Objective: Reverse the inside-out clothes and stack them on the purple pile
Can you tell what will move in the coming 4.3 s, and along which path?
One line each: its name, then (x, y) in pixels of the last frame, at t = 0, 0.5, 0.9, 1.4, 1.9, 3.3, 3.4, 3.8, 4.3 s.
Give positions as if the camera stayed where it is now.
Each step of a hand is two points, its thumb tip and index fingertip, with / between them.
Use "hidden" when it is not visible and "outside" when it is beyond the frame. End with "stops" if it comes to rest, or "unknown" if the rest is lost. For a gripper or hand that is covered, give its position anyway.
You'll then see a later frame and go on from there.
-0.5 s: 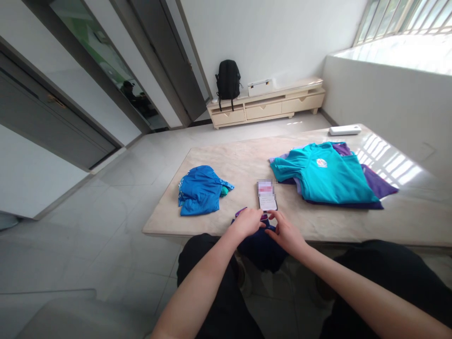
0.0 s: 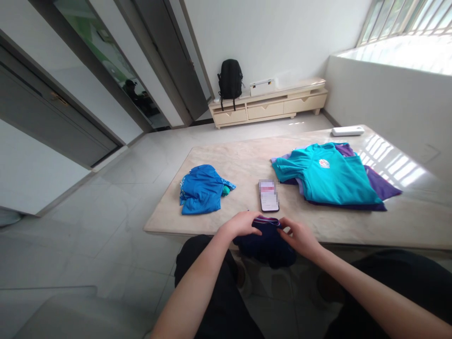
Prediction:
navy polo shirt with striped collar: (266, 243) (276, 242) (279, 242) (281, 243) (279, 249) (286, 257) (289, 254) (291, 260) (299, 286)
left hand: (262, 235)/(265, 219) (255, 227)/(247, 225) (262, 233)/(259, 227) (264, 236)/(261, 233) (264, 236)/(261, 233) (271, 244)/(266, 241) (269, 238)/(265, 235) (270, 246)/(266, 230) (272, 264)/(266, 248)
right hand: (279, 229)/(278, 228) (288, 222)/(289, 221) (288, 222)/(289, 220) (288, 220)/(290, 220) (291, 240)/(289, 231) (301, 241)/(292, 236) (304, 237)/(296, 232) (315, 244)/(305, 235) (323, 275)/(321, 264)

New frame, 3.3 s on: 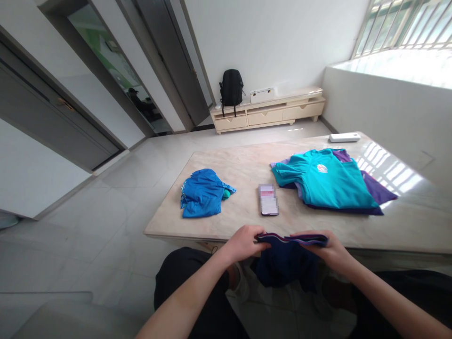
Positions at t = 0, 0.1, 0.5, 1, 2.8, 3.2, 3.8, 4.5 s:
navy polo shirt with striped collar: (286, 260) (289, 257) (291, 263) (298, 288) (320, 305) (299, 319) (292, 318) (309, 336)
left hand: (271, 248)/(266, 244) (269, 241)/(265, 238) (270, 248)/(267, 233) (272, 265)/(266, 250) (283, 308)/(297, 292) (286, 330)/(308, 319) (266, 306)/(282, 288) (266, 327)/(283, 295)
right hand: (300, 243)/(292, 239) (303, 240)/(295, 235) (313, 247)/(304, 238) (321, 277)/(320, 266) (355, 277)/(353, 259) (326, 285)/(307, 272) (323, 292)/(305, 281) (362, 308)/(334, 290)

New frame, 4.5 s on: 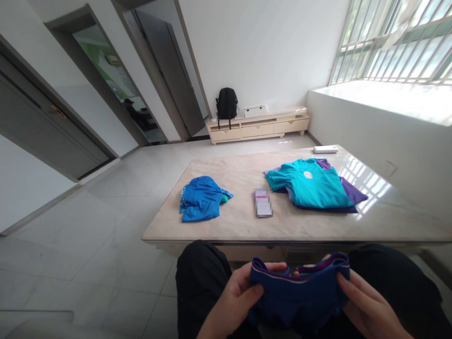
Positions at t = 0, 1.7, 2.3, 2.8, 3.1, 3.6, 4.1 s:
navy polo shirt with striped collar: (299, 297) (301, 314) (297, 307) (300, 309) (304, 310) (308, 308) (301, 294)
left hand: (266, 288)/(279, 269) (291, 328)/(299, 319) (283, 268)/(288, 279) (287, 278)/(302, 295) (289, 279)/(308, 292) (297, 293)/(309, 268) (283, 269)/(281, 267)
right hand: (337, 273)/(318, 265) (331, 290)/(320, 285) (311, 289)/(300, 286) (302, 290)/(301, 280) (304, 287)/(312, 290) (311, 292)/(293, 253) (335, 300)/(293, 264)

